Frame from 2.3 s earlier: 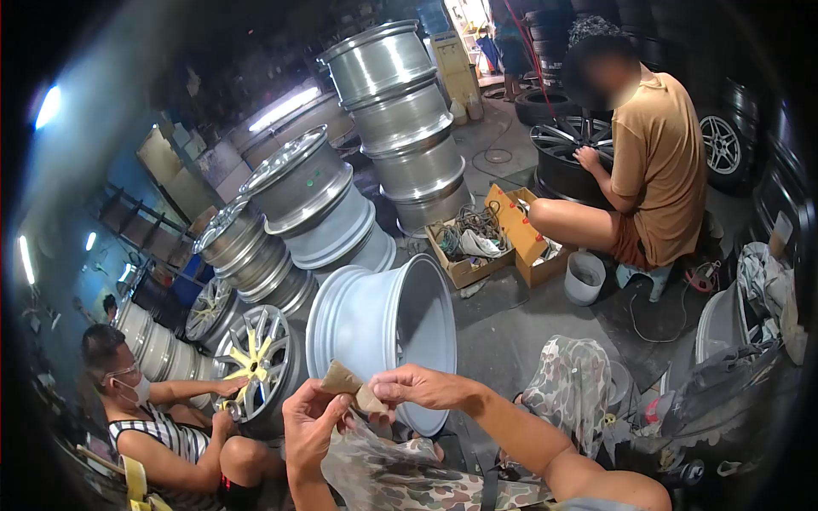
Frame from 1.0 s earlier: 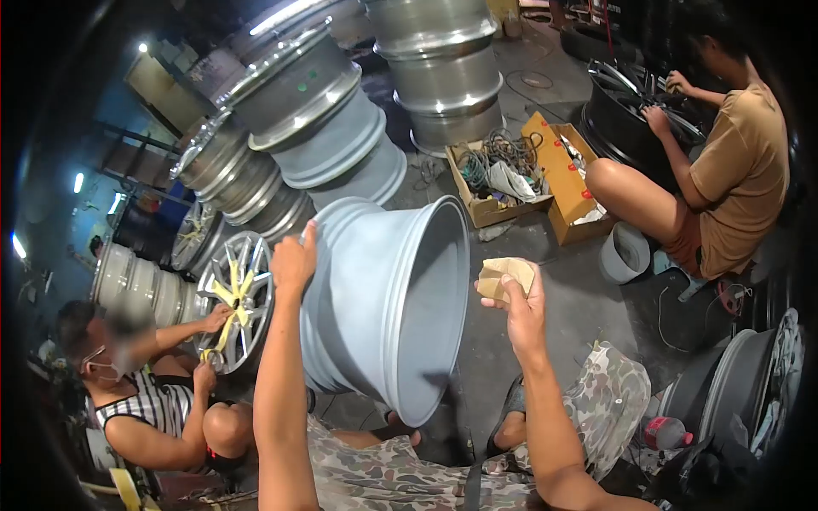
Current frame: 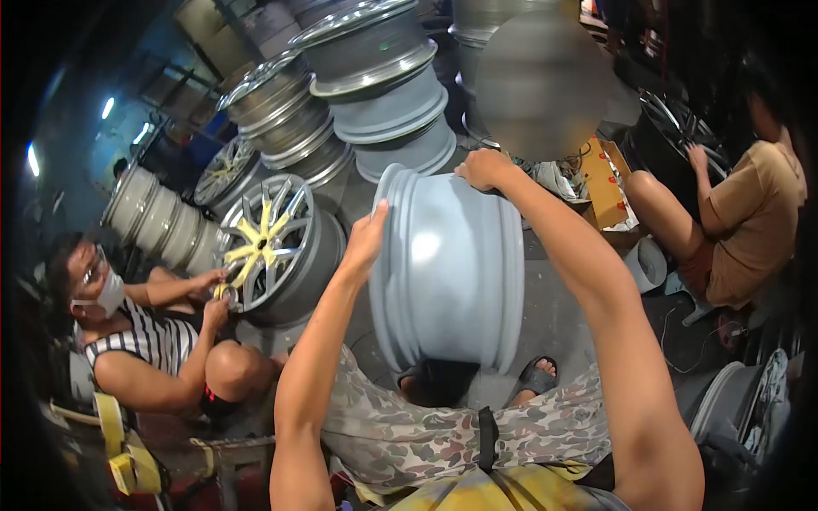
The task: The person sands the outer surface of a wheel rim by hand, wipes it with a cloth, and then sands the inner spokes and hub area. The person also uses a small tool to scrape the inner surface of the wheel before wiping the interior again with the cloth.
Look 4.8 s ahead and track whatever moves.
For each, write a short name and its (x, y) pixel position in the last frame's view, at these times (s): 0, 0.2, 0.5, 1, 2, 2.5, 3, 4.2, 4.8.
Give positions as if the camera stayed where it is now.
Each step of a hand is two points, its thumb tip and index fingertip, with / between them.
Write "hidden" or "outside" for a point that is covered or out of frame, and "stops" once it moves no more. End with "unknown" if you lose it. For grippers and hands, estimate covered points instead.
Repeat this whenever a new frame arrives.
light gray primed wheel rim: (447, 268) (438, 271) (443, 292) (440, 280) (406, 287) (406, 274) (425, 263) (477, 247) (478, 245)
folded piece of sandpaper: (465, 167) (412, 232) (454, 189) (463, 279) (485, 178) (502, 238) (436, 231) (375, 301) (394, 212)
left hand: (385, 199)/(391, 214) (368, 202)/(372, 217) (375, 238)/(380, 244) (368, 215)/(380, 228) (374, 308)/(381, 302) (368, 254)/(380, 268) (367, 204)/(383, 215) (425, 311)/(429, 306) (433, 314)/(432, 301)
right hand: (457, 171)/(468, 174) (422, 263)/(410, 241) (442, 204)/(450, 195) (480, 303)/(457, 279) (475, 183)/(484, 186) (502, 262)/(497, 239) (447, 257)/(433, 235) (384, 321)/(368, 306) (399, 237)/(393, 215)

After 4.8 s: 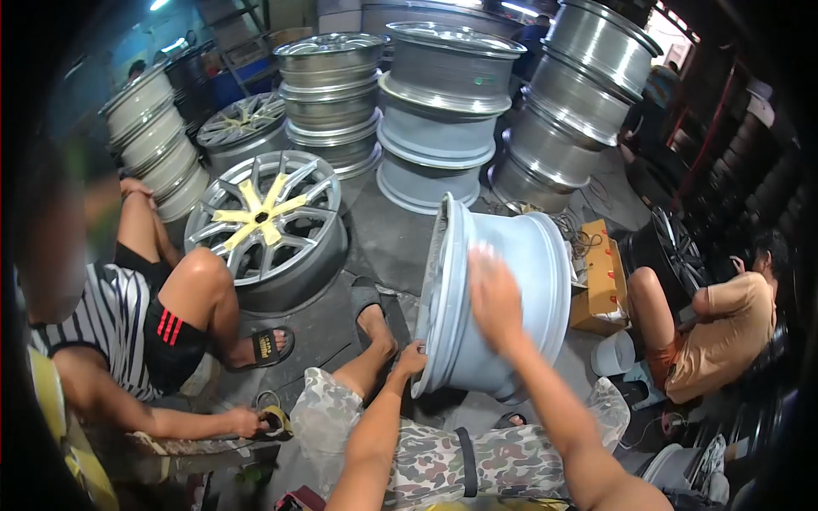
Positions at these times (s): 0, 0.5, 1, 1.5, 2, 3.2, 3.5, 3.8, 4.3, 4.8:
light gray primed wheel rim: (493, 299) (491, 300) (484, 313) (487, 329) (479, 297) (498, 297) (494, 292) (490, 288) (491, 301) (495, 318)
folded piece of sandpaper: (479, 252) (519, 209) (547, 258) (478, 273) (517, 207) (471, 262) (467, 208) (514, 328) (475, 239) (527, 246)
left hand: (427, 351)/(427, 337) (422, 352)/(426, 341) (428, 375)/(423, 361) (432, 352)/(420, 369) (444, 222)/(435, 232) (448, 240)/(444, 253) (447, 221)/(438, 235) (446, 220)/(434, 225) (448, 246)/(443, 251) (451, 308)/(448, 300)
right hand: (475, 277)/(476, 254) (516, 211)/(521, 213) (542, 263)/(544, 254) (471, 289)/(473, 275) (505, 216)/(511, 215) (472, 288)/(467, 267) (462, 210)/(464, 211) (526, 342)/(516, 325) (472, 261)/(468, 239) (534, 256)/(530, 245)

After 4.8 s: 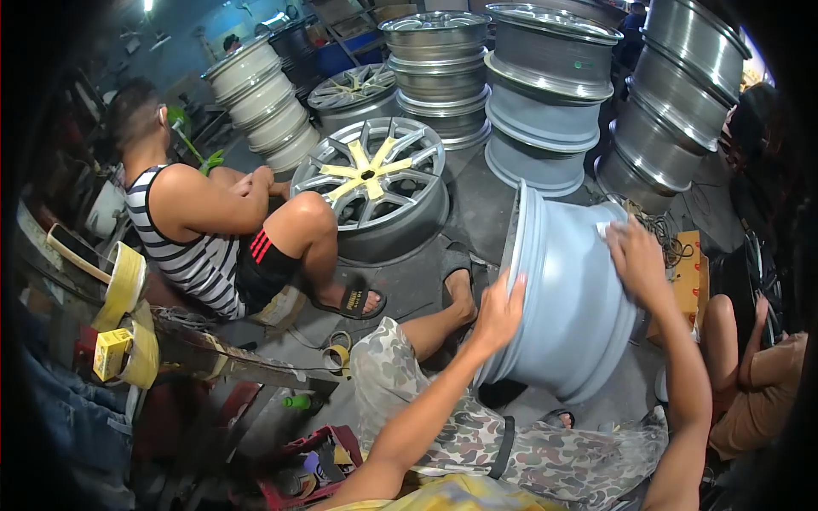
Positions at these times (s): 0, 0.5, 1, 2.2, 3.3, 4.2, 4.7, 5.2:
light gray primed wheel rim: (562, 294) (570, 307) (558, 280) (571, 372) (565, 286) (567, 296) (569, 318) (571, 311)
folded piece of sandpaper: (608, 231) (609, 217) (572, 408) (634, 401) (570, 193) (575, 320) (597, 211) (632, 262)
left hand: (522, 274)/(522, 268) (518, 308)/(517, 305) (520, 213)/(523, 217) (514, 343)/(516, 352) (524, 192)/(516, 225) (529, 197)/(516, 220) (525, 239)/(515, 257) (529, 240)/(522, 257)
right hand: (613, 242)/(612, 231) (605, 219)/(611, 222) (571, 412)/(579, 397) (641, 372)/(625, 393) (564, 191)/(575, 202) (571, 340)/(574, 316) (596, 207)/(607, 210) (633, 278)/(635, 257)

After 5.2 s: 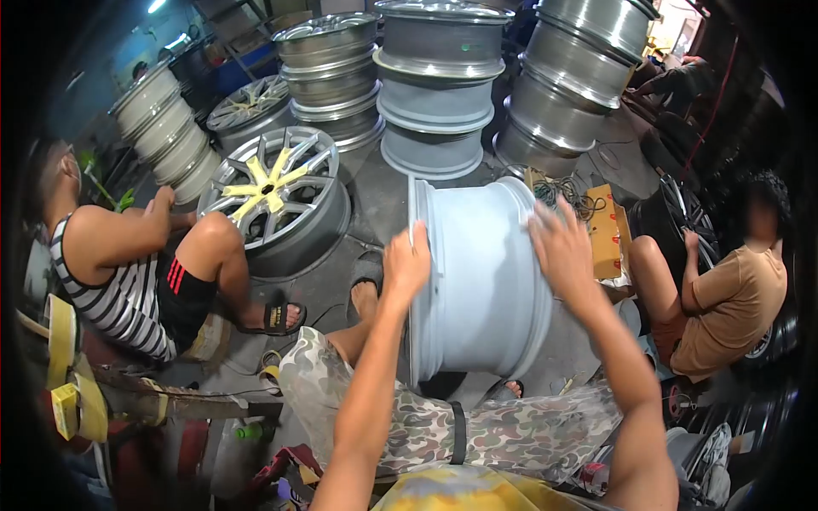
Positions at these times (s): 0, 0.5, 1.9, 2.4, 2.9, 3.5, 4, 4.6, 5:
light gray primed wheel rim: (479, 278) (480, 286) (477, 269) (468, 251) (464, 233) (464, 247) (474, 257) (466, 255) (486, 293)
folded piece of sandpaper: (533, 220) (450, 213) (411, 177) (497, 284) (446, 197) (447, 166) (499, 166) (529, 304) (549, 230)
left hand: (421, 218)/(420, 237) (414, 244)/(422, 255) (382, 210)/(421, 224) (409, 286)/(414, 291) (421, 284)/(424, 283) (418, 300)/(424, 299) (420, 306)/(431, 306) (425, 295)/(436, 303) (419, 308)/(434, 333)
right hand: (537, 234)/(536, 214) (448, 219)/(449, 213) (407, 184)/(408, 180) (490, 316)/(492, 293) (445, 215)/(442, 194) (447, 172)/(456, 168) (495, 171)/(498, 165) (522, 313)/(527, 291) (547, 236)/(542, 229)

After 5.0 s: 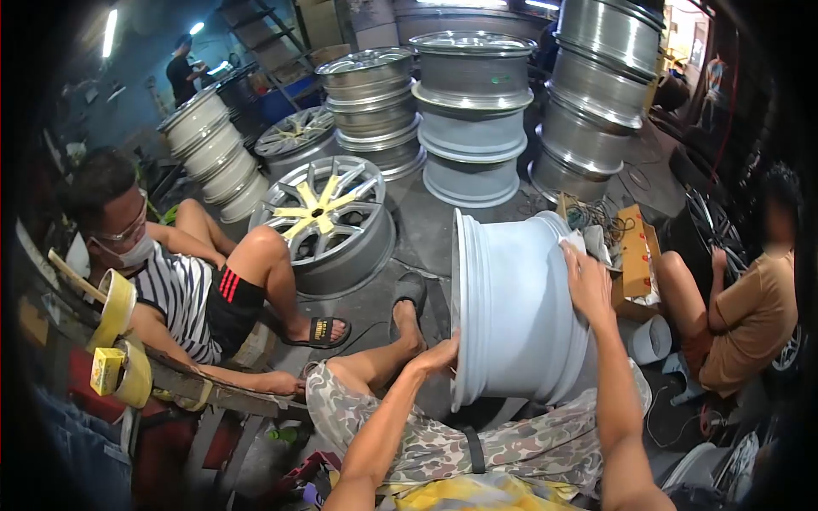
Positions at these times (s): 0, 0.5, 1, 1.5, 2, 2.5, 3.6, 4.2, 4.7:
light gray primed wheel rim: (519, 307) (507, 266) (501, 266) (509, 278) (510, 276) (509, 276) (505, 261) stops
folded piece of sandpaper: (573, 244) (502, 315) (462, 195) (463, 221) (460, 281) (457, 197) (533, 265) (551, 290) (545, 317)
left hand: (457, 319)/(471, 344) (458, 219)/(461, 235) (448, 227)/(457, 245) (457, 285)/(464, 297) (426, 271)/(464, 267) (460, 271)/(461, 282) (456, 230)/(458, 242) (451, 201)/(454, 216) (453, 317)/(458, 321)
right hand: (570, 249)/(567, 244) (508, 326)/(496, 308) (460, 193)/(464, 199) (459, 229)/(459, 220) (461, 311)/(452, 291) (452, 193)/(457, 203) (545, 283)/(537, 263) (554, 305)/(554, 283) (546, 327)/(545, 308)

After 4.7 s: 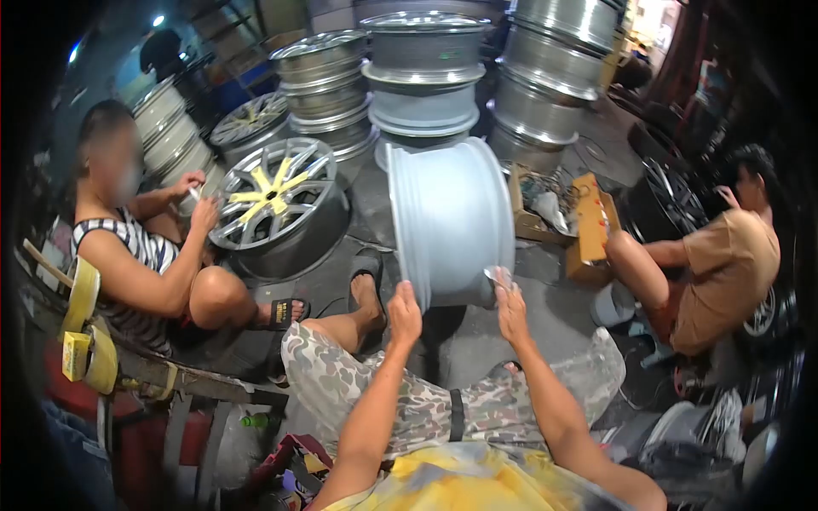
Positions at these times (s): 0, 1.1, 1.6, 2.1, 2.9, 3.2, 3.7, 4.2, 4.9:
light gray primed wheel rim: (450, 225) (457, 245) (456, 236) (459, 235) (460, 242) (459, 248) (456, 249) (453, 251) (445, 258)
folded piece of sandpaper: (498, 277) (441, 177) (455, 161) (473, 227) (501, 171) (449, 178) (426, 171) (417, 183) (408, 173)
left hand: (405, 281)/(412, 287) (403, 167)/(398, 189) (406, 160)/(398, 181) (408, 156)/(400, 173) (405, 194)/(402, 221) (404, 213)/(405, 242) (397, 206)/(403, 239) (393, 217)/(405, 246) (394, 259)/(403, 284)
right hand: (500, 286)/(498, 268) (435, 176)/(444, 176) (449, 161)/(460, 163) (491, 240)/(477, 224) (502, 180)/(506, 177) (444, 178)/(451, 181) (426, 164)/(435, 174) (413, 188)/(415, 189) (403, 170)/(413, 177)

